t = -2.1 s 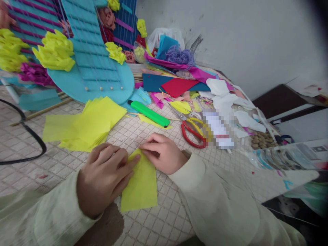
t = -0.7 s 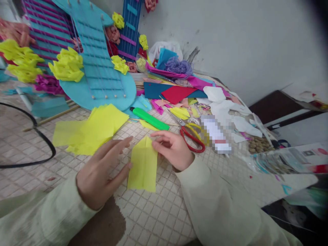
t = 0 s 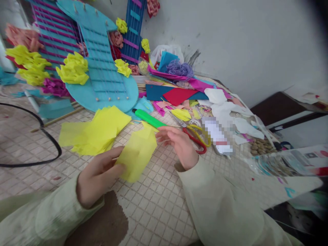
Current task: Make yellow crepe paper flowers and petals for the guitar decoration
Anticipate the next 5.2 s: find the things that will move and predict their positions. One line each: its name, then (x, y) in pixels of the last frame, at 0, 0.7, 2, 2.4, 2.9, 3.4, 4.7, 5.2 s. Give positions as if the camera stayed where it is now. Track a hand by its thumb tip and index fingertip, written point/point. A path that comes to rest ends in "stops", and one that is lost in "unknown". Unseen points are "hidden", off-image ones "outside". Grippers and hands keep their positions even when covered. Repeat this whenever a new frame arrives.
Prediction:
yellow crepe paper piece: (137, 153) (140, 172) (142, 178) stops
left hand: (127, 163)/(142, 153) (135, 161)/(131, 170) (134, 166)/(144, 155) (134, 167)/(144, 155) (134, 166)/(144, 154) (134, 167)/(144, 153) (136, 171)/(146, 163) (136, 171)/(146, 164)
right hand: (165, 132)/(158, 130) (144, 157)/(147, 154) (147, 159)/(142, 162) (148, 162)/(143, 167) (146, 163)/(142, 167) (146, 162)/(143, 166) (147, 163)/(143, 168) (147, 161)/(145, 164)

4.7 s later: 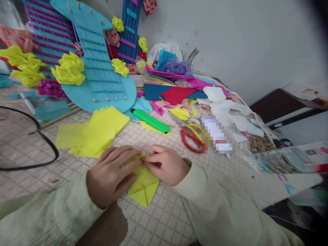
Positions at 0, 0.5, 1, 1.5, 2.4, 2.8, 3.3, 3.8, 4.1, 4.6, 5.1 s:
left hand: (135, 172)/(145, 163) (135, 172)/(145, 164) (134, 172)/(144, 165) (134, 172)/(145, 160) (130, 161)/(131, 151) (130, 161)/(133, 151) (131, 161)/(136, 152) (131, 165)/(144, 160) (132, 165)/(145, 159) (131, 163)/(146, 159) (134, 164)/(146, 161)
right hand: (146, 163)/(142, 169) (146, 162)/(144, 165) (153, 164)/(158, 168) (149, 158)/(144, 156) (143, 158)/(140, 156) (143, 158)/(140, 154) (143, 158)/(140, 155) (143, 157)/(140, 156) (144, 158)/(142, 159) (146, 158)/(143, 162) (151, 164)/(157, 167)

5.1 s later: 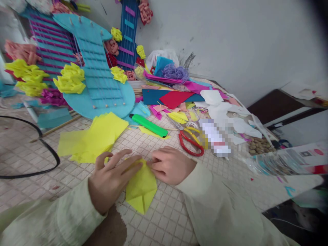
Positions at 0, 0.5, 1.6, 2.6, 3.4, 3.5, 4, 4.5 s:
yellow crepe paper piece: (141, 185) (141, 185) (140, 181) (140, 173) (140, 175) stops
left hand: (133, 170)/(144, 166) (132, 170)/(143, 167) (126, 167)/(134, 152) (133, 153)/(133, 157) (132, 162)/(141, 157) (131, 163)/(141, 157) (130, 167)/(142, 156) (130, 167)/(141, 160)
right hand: (150, 169)/(156, 172) (154, 164)/(155, 169) (140, 164)/(138, 154) (145, 153)/(142, 148) (145, 154)/(140, 155) stops

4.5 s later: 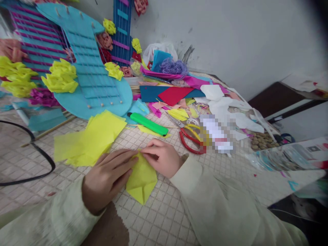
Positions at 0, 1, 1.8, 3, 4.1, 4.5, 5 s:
right hand: (144, 154)/(139, 153) (144, 154)/(139, 154) (144, 154)/(139, 154) (137, 155)/(137, 156) (141, 155)/(136, 155) stops

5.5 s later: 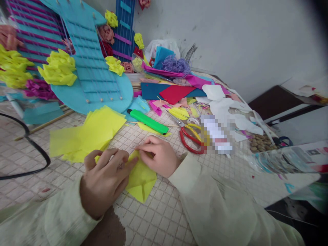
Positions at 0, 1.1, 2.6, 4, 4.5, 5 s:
yellow crepe paper piece: (140, 176) (140, 174) (133, 153) (134, 150) stops
left hand: (126, 168)/(139, 164) (126, 167)/(141, 160) (122, 166)/(123, 162) (126, 158)/(122, 161) stops
right hand: (141, 152)/(134, 151) (146, 154)/(138, 144) (151, 156)/(147, 156) (150, 152)/(153, 154) stops

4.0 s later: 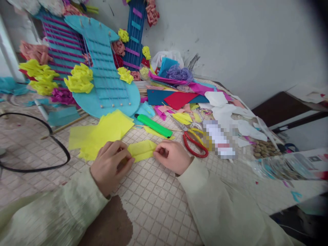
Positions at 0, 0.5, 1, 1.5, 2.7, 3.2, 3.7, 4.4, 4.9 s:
yellow crepe paper piece: (140, 151) (140, 151) (141, 151) (140, 152) (141, 152) (140, 156) (146, 159) (131, 178) (141, 154)
left hand: (134, 158)/(130, 161) (133, 157)/(130, 161) (133, 157)/(128, 162) (129, 157)/(129, 160) (126, 160)/(125, 156) (128, 160)/(136, 145) (141, 167)/(143, 153) (136, 158)/(138, 153) (129, 162)/(135, 148)
right hand: (155, 153)/(158, 156) (155, 153)/(158, 156) (156, 152)/(158, 156) (153, 152)/(150, 156) (160, 151)/(158, 161) (159, 149)/(152, 134) (144, 154)/(145, 158) (152, 161)/(146, 166) (157, 156)/(156, 159)

